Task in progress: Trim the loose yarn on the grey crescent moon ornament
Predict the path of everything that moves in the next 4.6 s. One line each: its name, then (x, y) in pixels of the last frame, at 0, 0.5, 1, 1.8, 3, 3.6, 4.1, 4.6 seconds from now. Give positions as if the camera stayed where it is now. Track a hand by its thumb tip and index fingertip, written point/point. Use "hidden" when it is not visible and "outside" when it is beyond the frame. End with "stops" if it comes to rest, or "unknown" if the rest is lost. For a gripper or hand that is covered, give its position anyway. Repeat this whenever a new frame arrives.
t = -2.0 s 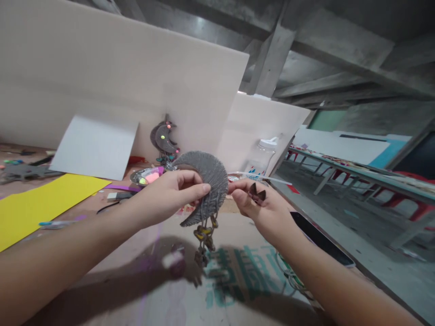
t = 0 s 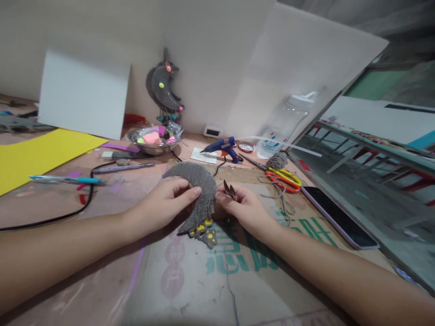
small black thread snips: (231, 193) (229, 198) (229, 200) (229, 203) (221, 201) stops
right hand: (215, 193)/(220, 200) (211, 198)/(219, 207) (211, 201)/(215, 207) (209, 201)/(213, 205) (224, 206)/(220, 199) stops

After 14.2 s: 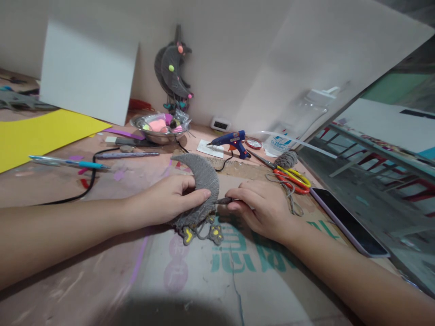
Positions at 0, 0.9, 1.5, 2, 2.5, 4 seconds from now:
small black thread snips: (226, 200) (228, 201) (228, 201) (227, 203) (226, 204) (237, 191)
right hand: (231, 203)/(228, 198) (231, 206)/(227, 199) (231, 206)/(228, 200) (230, 207)/(226, 200) (229, 208)/(226, 201) (239, 196)/(233, 191)

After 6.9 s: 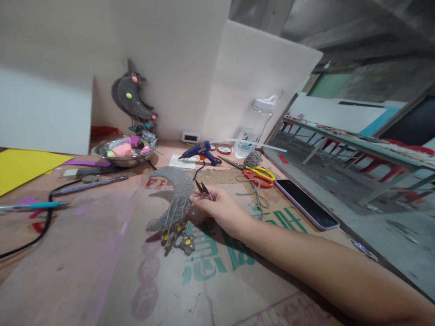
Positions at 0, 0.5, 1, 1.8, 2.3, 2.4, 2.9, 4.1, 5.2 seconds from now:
grey yarn crescent moon ornament with yellow charms: (183, 189) (181, 189) (184, 186) (170, 192) (170, 193) (173, 190) (179, 187) (159, 178) (158, 181)
small black thread snips: (204, 191) (203, 191) (209, 193) (201, 203) (201, 203) (206, 196) (210, 186) (188, 220) (183, 213)
right hand: (189, 198)/(198, 203) (189, 200)/(197, 203) (190, 198)/(196, 202) (180, 207)/(188, 212) (179, 208)/(187, 211) (185, 200)/(191, 203) (192, 191)/(196, 197) (165, 235)/(168, 229) (187, 217)/(183, 212)

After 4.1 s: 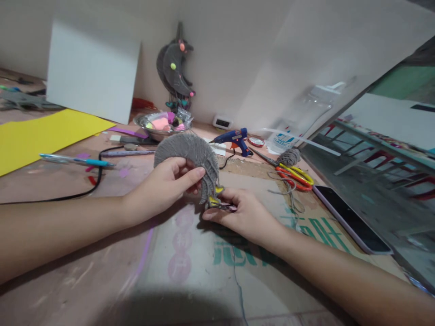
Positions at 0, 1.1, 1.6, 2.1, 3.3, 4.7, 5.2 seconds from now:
grey yarn crescent moon ornament with yellow charms: (203, 158) (200, 161) (200, 161) (201, 162) (200, 160) (230, 160) (231, 139)
small black thread snips: (226, 206) (218, 198) (214, 202) (214, 202) (215, 203) (250, 203) (270, 211)
left hand: (208, 169)/(199, 182) (206, 176)/(199, 191) (209, 177)/(200, 190) (209, 177)/(199, 192) (210, 173)/(199, 190) (223, 205)/(233, 192) (230, 197)/(233, 185)
right hand: (202, 216)/(204, 210) (222, 204)/(217, 197) (219, 207)/(215, 198) (219, 210)/(214, 199) (221, 210)/(215, 200) (227, 197)/(228, 195) (241, 199)/(234, 204)

